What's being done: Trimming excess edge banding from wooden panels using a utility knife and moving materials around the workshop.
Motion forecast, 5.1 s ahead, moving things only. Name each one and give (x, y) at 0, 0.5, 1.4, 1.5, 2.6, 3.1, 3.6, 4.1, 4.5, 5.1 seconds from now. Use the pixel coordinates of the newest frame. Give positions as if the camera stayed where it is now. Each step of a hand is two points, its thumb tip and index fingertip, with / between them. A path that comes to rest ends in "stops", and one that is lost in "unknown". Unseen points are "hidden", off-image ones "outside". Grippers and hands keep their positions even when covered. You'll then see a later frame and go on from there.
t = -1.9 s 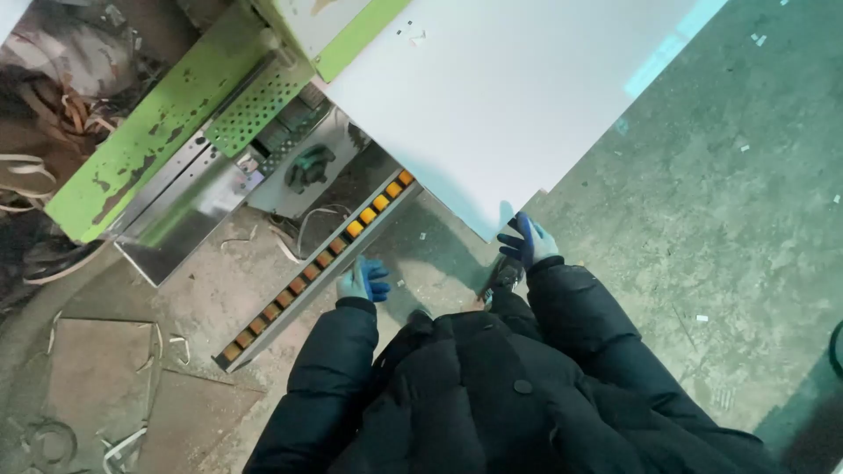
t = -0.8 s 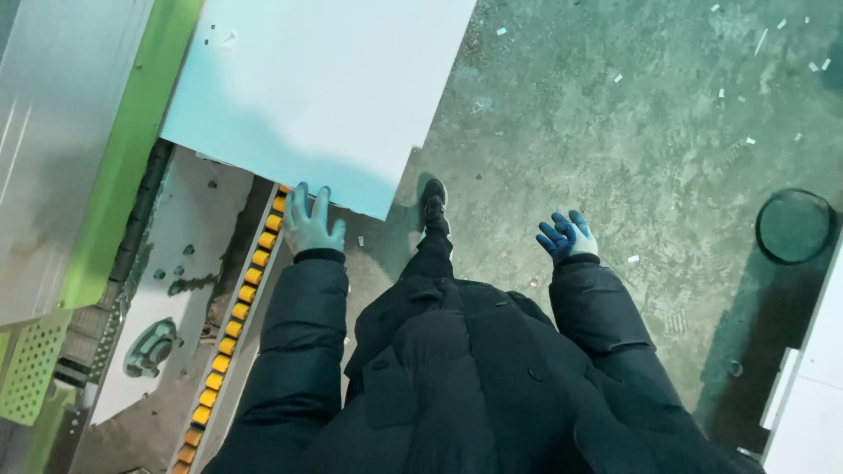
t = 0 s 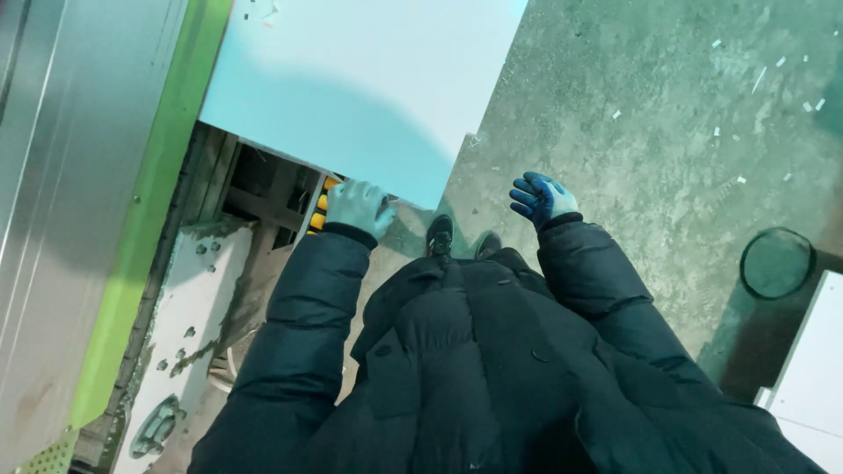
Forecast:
thin edge banding strip: (329, 174) (353, 113) (433, 41) (433, 43) outside outside outside outside outside outside
left hand: (391, 211)/(380, 201) (422, 142)/(407, 138) (482, 56)/(476, 56) (491, 60)/(484, 60) outside outside outside outside outside outside
right hand: (534, 176)/(526, 172) (554, 143)/(534, 145) (644, 68)/(622, 75) (647, 67)/(625, 74) outside outside outside outside outside outside

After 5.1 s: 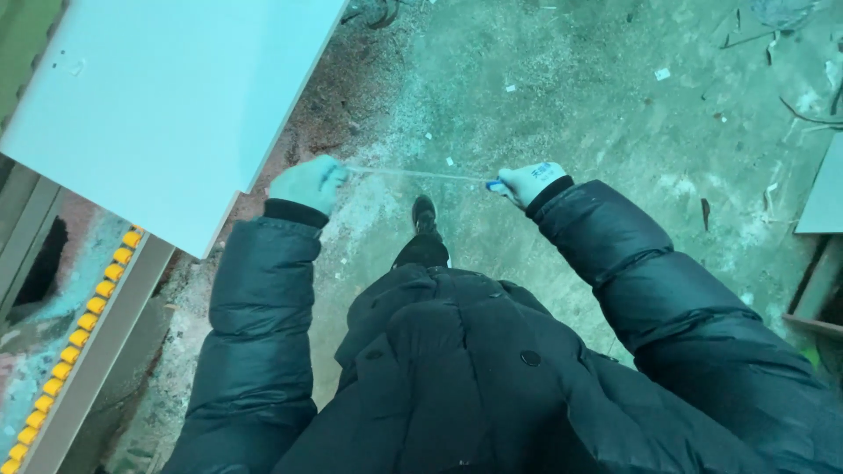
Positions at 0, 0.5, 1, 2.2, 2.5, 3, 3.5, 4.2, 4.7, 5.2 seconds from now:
large white notched panel: (178, 90) (178, 90) (178, 90) (178, 90) (178, 90) (178, 90) outside outside outside outside
left hand: (343, 176)/(336, 175) (414, 109)/(397, 60) (464, 71)/(467, 57) outside outside outside outside outside outside outside
right hand: (496, 191)/(506, 187) (627, 103)/(574, 65) (532, 63)/(543, 36) outside outside outside outside outside outside outside

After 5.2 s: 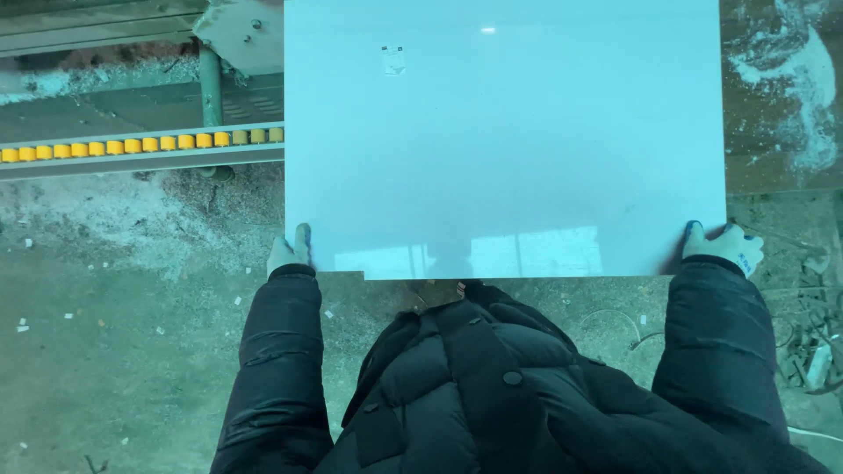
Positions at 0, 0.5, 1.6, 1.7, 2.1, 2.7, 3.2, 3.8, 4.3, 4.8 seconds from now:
large white notched panel: (504, 129) (444, 152) (466, 156) (460, 156) (488, 156) (488, 156) (497, 164) (491, 203) (525, 197) (525, 190)
dark utility knife blade: hidden hidden hidden hidden hidden hidden (248, 43) (312, 252) (408, 275) (357, 170)
left hand: (303, 222)/(292, 238) (252, 271)/(250, 285) (294, 320)/(300, 325) (265, 308)/(273, 315) (184, 180)/(198, 178) (257, 133)/(261, 126) (285, 119)/(289, 103) (296, 129)/(297, 131) (341, 147)/(342, 145) (335, 132)/(334, 115)
right hand: (696, 223)/(725, 235) (628, 236)/(666, 242) (401, 235)/(430, 214) (393, 235)/(421, 216) (362, 110)/(380, 107) outside (282, 80)/(286, 88) (329, 269)/(327, 273) (419, 287)/(420, 288) (378, 190)/(379, 200)

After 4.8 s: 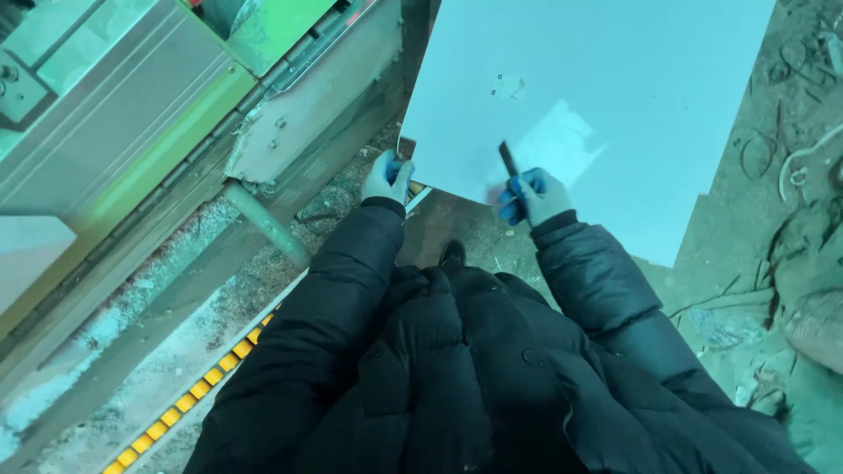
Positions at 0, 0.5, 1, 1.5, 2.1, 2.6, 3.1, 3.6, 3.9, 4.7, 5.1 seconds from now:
large white notched panel: (590, 86) (602, 72) (604, 58) (606, 47) (598, 60) (591, 85) (588, 87) (590, 80) stops
dark utility knife blade: (511, 169) (448, 136) (417, 146) (415, 144) (411, 142) (410, 145) (409, 146) (411, 145) (399, 121) (410, 143) (410, 143)
right hand: (513, 176)/(515, 184) (456, 149)/(452, 145) (425, 150)/(429, 152) (420, 148)/(423, 148) (412, 148)/(419, 148) (412, 149)/(418, 147) (414, 149)/(419, 149) (412, 148)/(418, 148) (402, 117)/(407, 117) (414, 149)/(422, 152) (415, 149)/(423, 150)

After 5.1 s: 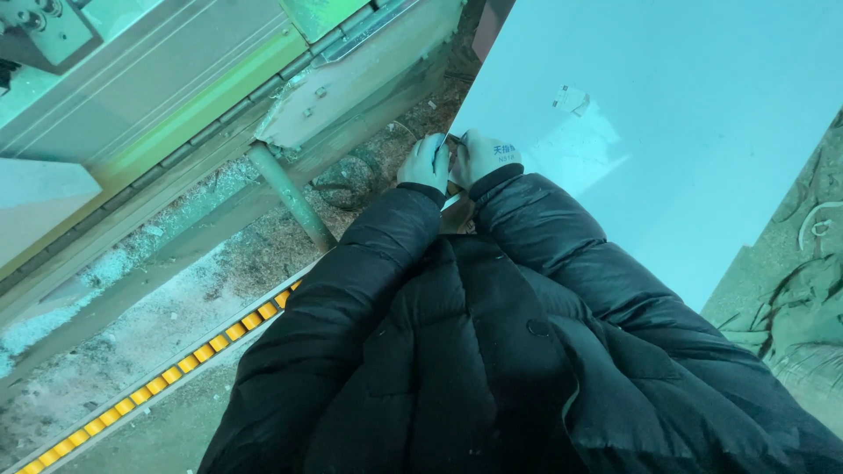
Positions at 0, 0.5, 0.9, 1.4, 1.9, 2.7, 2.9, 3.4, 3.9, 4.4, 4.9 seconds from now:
large white notched panel: (661, 103) (660, 104) (658, 105) (663, 103) (661, 108) (661, 108) (661, 108) (649, 106) (649, 107) (657, 118) (646, 141)
dark utility knife blade: (454, 138) (455, 139) (454, 142) (472, 73) (493, 115) (489, 119) (484, 119) (483, 117) (485, 119) (573, 141) (771, 212)
left hand: (446, 146)/(441, 133) (447, 148)/(442, 133) (447, 150)/(443, 134) (454, 146)/(441, 131) (450, 139)/(448, 128) (445, 147)/(437, 134) (450, 146)/(441, 138) (458, 144)/(445, 141) (449, 152)/(426, 130) (461, 159)/(433, 132) (553, 250)/(533, 256)
right hand: (458, 146)/(466, 148) (455, 145)/(464, 144) (455, 150)/(461, 145) (477, 86)/(480, 72) (496, 120)/(499, 113) (490, 124)/(493, 117) (487, 124)/(490, 116) (486, 123)/(489, 115) (490, 122)/(494, 115) (582, 149)/(581, 141) (784, 207)/(768, 218)

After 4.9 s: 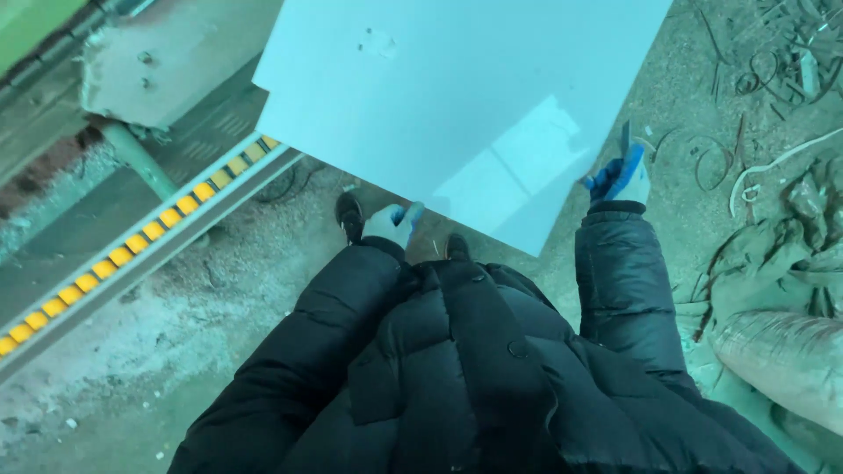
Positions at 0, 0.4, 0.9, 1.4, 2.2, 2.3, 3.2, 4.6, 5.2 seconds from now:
large white notched panel: (468, 72) (458, 100) (411, 129) (363, 179) (422, 136) (429, 124) (350, 175) (359, 77) (397, 72)
dark utility knife blade: (624, 145) (619, 200) (611, 206) (598, 175) (701, 49) (703, 49) outside outside outside
left hand: (423, 207)/(409, 218) (484, 197)/(457, 207) (326, 229)/(325, 231) (231, 292)/(221, 304) (513, 179)/(527, 131) (507, 175)/(522, 138) (461, 229)/(472, 201) (460, 201)/(464, 174) (502, 217)/(498, 177)
right hand: (634, 138)/(623, 151) (637, 197)/(619, 204) (613, 212)/(607, 210) (600, 178)/(588, 178) (701, 50)/(688, 62) (707, 54)/(694, 65) outside outside outside

